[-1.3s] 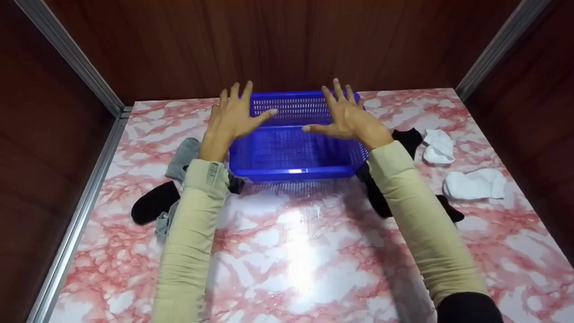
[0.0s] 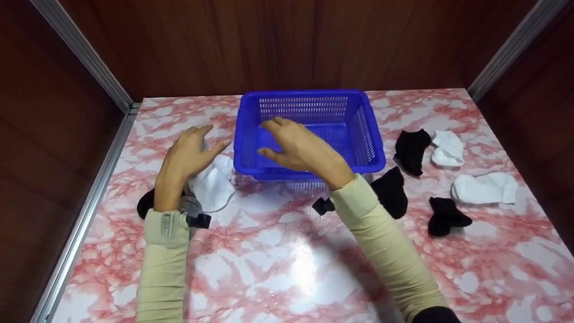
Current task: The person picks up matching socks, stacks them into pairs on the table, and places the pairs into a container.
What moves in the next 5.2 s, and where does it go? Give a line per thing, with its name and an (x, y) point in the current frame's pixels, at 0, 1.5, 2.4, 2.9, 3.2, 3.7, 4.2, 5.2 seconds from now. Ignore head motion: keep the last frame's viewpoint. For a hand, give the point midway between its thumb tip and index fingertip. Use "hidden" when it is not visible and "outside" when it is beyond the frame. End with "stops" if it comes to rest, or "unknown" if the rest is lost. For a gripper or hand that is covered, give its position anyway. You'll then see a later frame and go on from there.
gray ankle sock: (190, 207) (184, 220) (194, 215) (222, 206) (244, 208) (285, 215) (303, 213) (312, 214)
left hand: (225, 130) (173, 199) (192, 203) (223, 192) (248, 194) (291, 200) (296, 201) (308, 211)
right hand: (266, 137) (203, 212) (205, 200) (228, 198) (251, 199) (297, 210) (317, 202) (314, 207)

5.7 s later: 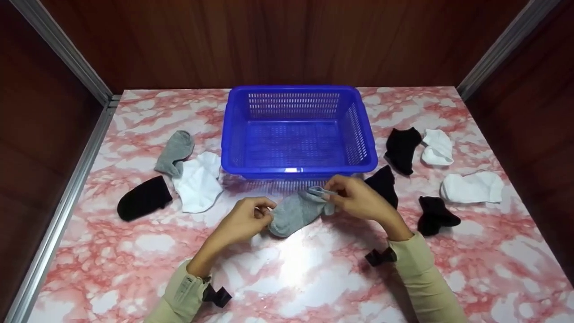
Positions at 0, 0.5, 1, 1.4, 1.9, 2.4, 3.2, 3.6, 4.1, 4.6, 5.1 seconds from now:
gray ankle sock: (299, 212) (303, 218) (305, 223) (305, 220) stops
left hand: (279, 210) (272, 205) (277, 220) (278, 210) (292, 217) (287, 215) (289, 203) (279, 183) (251, 161) (221, 143) (193, 137)
right hand: (330, 193) (342, 199) (334, 202) (340, 201) (329, 211) (330, 212) (332, 197) (345, 178) (358, 147) (362, 133) (360, 126)

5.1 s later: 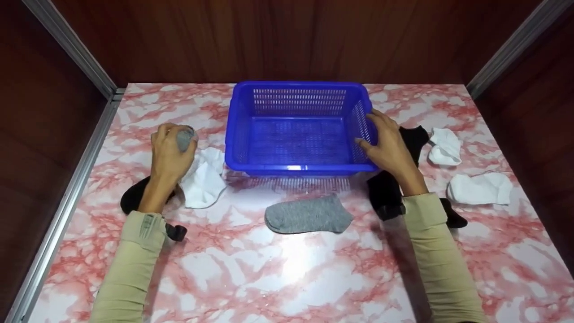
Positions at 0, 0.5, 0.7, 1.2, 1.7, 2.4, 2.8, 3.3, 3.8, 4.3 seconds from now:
gray ankle sock: (183, 141) (185, 140) (186, 140) (186, 142) (186, 133) (205, 130) (229, 136) (264, 151) (302, 184) (315, 210)
left hand: (197, 132) (191, 139) (191, 141) (185, 146) (185, 133) (204, 131) (225, 135) (258, 152) (295, 183) (308, 207)
right hand: (366, 124) (369, 121) (371, 121) (368, 127) (367, 129) (367, 129) (367, 127) (374, 124) (359, 147) (337, 190)

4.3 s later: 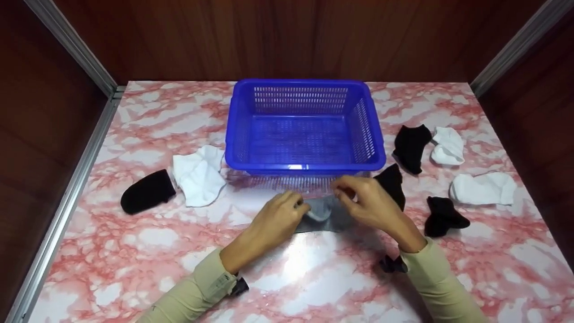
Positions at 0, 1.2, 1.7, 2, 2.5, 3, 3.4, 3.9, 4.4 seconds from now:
gray ankle sock: (316, 210) (299, 222) (299, 218) (295, 218) (289, 219) (301, 221) (307, 222) (307, 220) (316, 208)
left hand: (308, 207) (284, 211) (283, 200) (278, 196) (278, 206) (304, 199) (306, 201) (313, 204) (308, 211)
right hand: (338, 189) (336, 209) (340, 208) (340, 198) (315, 215) (314, 207) (312, 204) (314, 205) (331, 190)

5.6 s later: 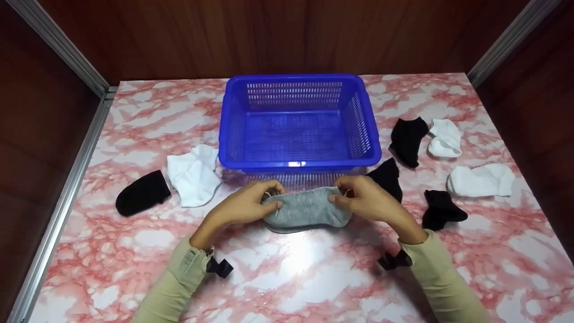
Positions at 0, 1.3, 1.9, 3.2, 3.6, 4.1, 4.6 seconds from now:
gray ankle sock: (307, 208) (306, 213) (305, 213) (305, 206) (304, 208) (306, 199) (309, 189)
left hand: (287, 200) (279, 211) (280, 207) (280, 195) (276, 197) (278, 189) (283, 182)
right hand: (335, 197) (339, 197) (338, 199) (337, 191) (339, 194) (342, 187) (339, 174)

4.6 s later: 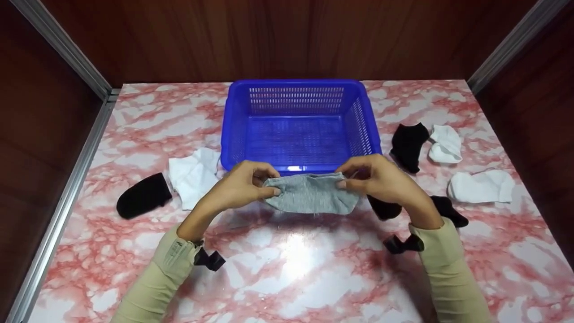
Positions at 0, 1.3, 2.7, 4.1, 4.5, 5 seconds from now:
gray ankle sock: (310, 194) (309, 153) (303, 121) (302, 136) (299, 141) (299, 141)
left hand: (285, 186) (281, 144) (285, 105) (280, 127) (274, 132) (270, 132)
right hand: (341, 179) (340, 137) (324, 106) (332, 122) (333, 129) (333, 131)

